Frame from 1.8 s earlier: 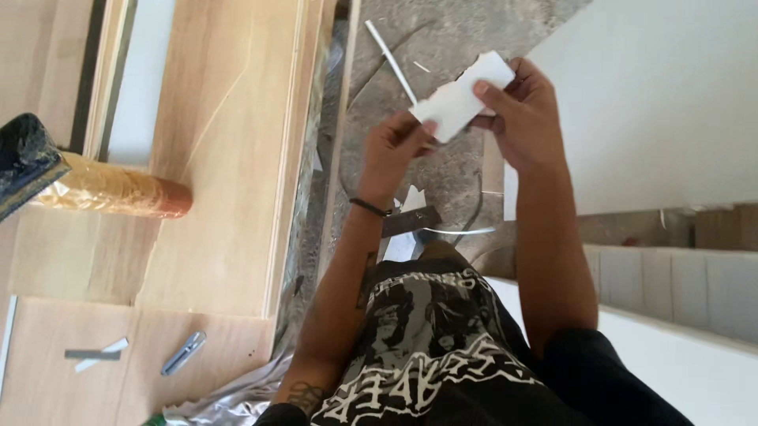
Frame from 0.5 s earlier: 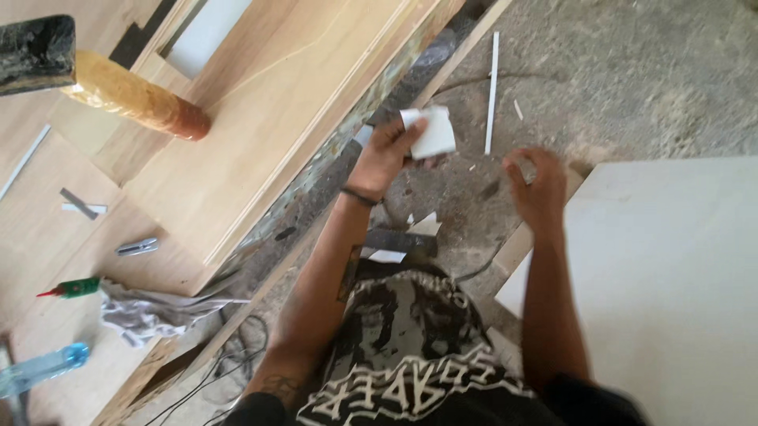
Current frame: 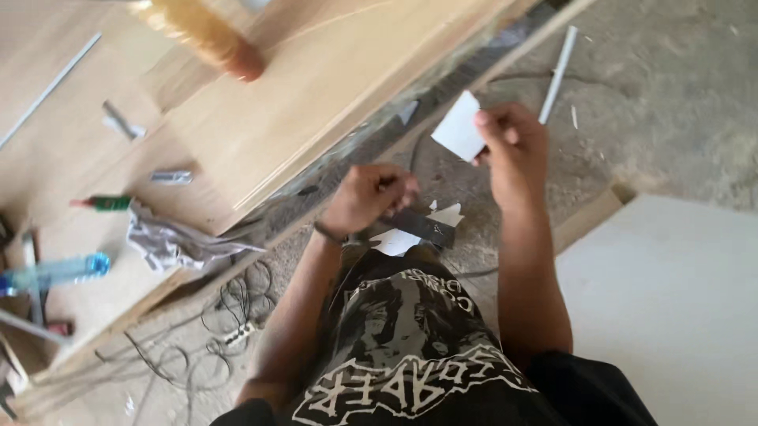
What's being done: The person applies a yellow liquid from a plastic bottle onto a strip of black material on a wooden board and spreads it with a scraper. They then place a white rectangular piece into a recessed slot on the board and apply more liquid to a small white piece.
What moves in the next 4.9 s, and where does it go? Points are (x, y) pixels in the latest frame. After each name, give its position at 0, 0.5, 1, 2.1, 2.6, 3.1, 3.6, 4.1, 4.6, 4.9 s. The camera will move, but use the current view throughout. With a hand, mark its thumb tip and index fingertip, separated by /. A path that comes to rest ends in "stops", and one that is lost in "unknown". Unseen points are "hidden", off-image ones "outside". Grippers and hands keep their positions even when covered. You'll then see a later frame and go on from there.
small white laminate piece: (459, 127) (342, 97) (328, 62) (463, 25) outside outside outside outside outside outside
left hand: (410, 179)/(413, 191) (344, 130)/(343, 142) (299, 95)/(311, 73) outside outside/(456, 13) outside outside outside outside outside
right hand: (476, 114)/(477, 125) (350, 85)/(365, 89) (338, 52)/(352, 63) (483, 20)/(480, 42) outside outside outside outside outside outside

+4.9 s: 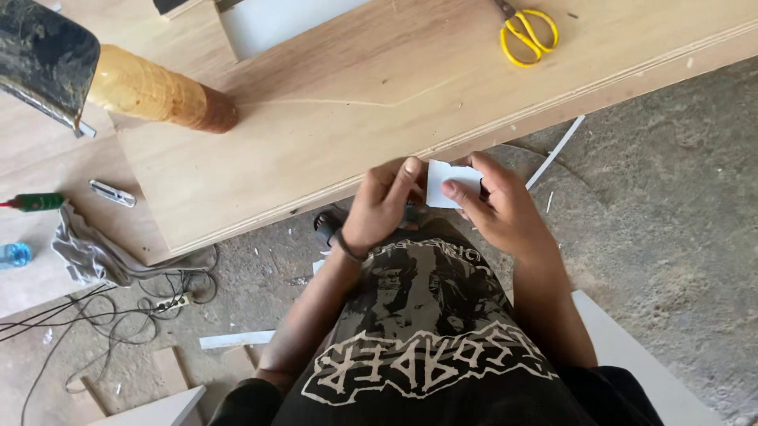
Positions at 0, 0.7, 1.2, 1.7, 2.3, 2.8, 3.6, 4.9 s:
small white laminate piece: (451, 185) (437, 157) (431, 132) (396, 173) (306, 245) (309, 213) (242, 107) (344, 115)
plastic bottle of yellow glue: (154, 92) (154, 92) (154, 92) (154, 92) (154, 92) (154, 92) (154, 92) (167, 102)
left hand: (422, 165)/(431, 187) (416, 160)/(426, 174) (419, 178)/(421, 206) (394, 172)/(390, 174) (286, 235)/(292, 261) (301, 215)/(305, 212) (246, 199)/(255, 209) (207, 115)/(158, 84)
right hand: (450, 184)/(449, 180) (442, 151)/(448, 173) (451, 131)/(447, 147) (404, 165)/(402, 160) (374, 111)/(375, 67) (400, 129)/(407, 87) (241, 106)/(247, 105) (334, 111)/(349, 100)

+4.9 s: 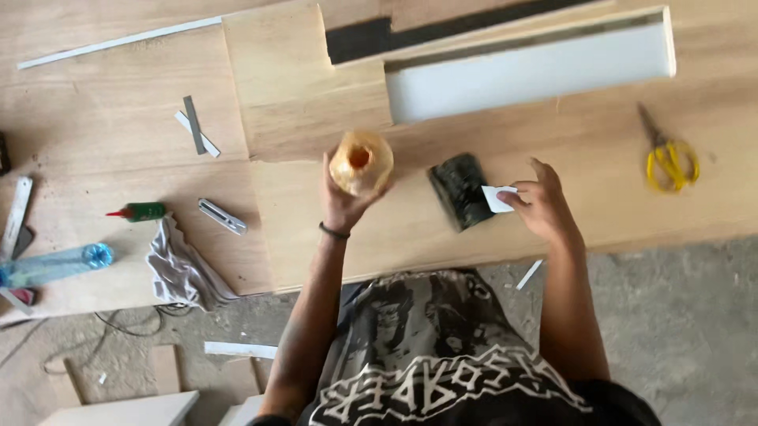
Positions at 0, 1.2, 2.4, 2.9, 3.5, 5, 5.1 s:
small white laminate piece: (500, 199) (436, 164) (411, 176) (405, 170) (402, 171) (405, 156) (408, 157)
plastic bottle of yellow glue: (361, 166) (324, 180) (278, 187) (277, 178) (286, 180) (334, 186) (332, 174)
left hand: (392, 183)/(349, 143) (358, 228)/(334, 165) (319, 229)/(297, 163) (314, 225)/(296, 159) (307, 223)/(293, 158) (349, 221)/(335, 171) (348, 209)/(330, 159)
right hand: (493, 194)/(507, 185) (443, 158)/(442, 179) (412, 168)/(415, 188) (407, 162)/(409, 183) (405, 161)/(405, 181) (412, 146)/(412, 161) (409, 151)/(408, 165)

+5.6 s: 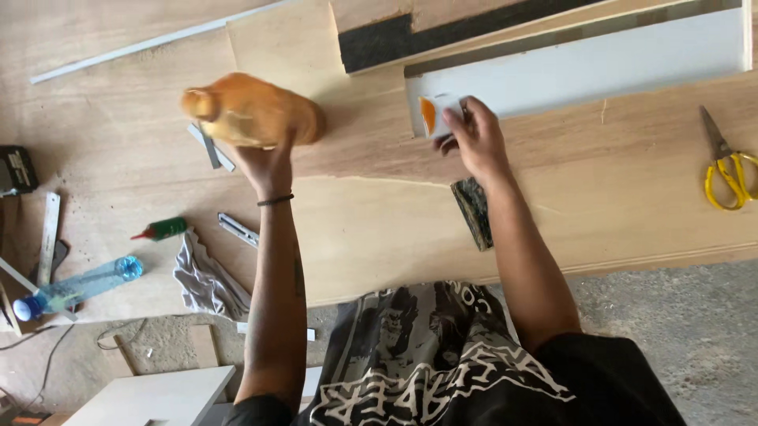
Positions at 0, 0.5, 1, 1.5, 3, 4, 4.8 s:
small white laminate piece: (441, 116) (424, 97) outside outside (542, 80) (424, 93) (422, 103)
left hand: (298, 122)/(240, 103) (300, 165)/(266, 153) (287, 181)/(290, 167) (272, 183)/(275, 171) (352, 155)/(349, 161) (321, 172)/(322, 183) (272, 154)/(269, 170)
right hand: (443, 112)/(445, 117) (429, 93)/(432, 95) outside outside (553, 82)/(551, 82) (426, 91)/(431, 103) (424, 103)/(426, 116)

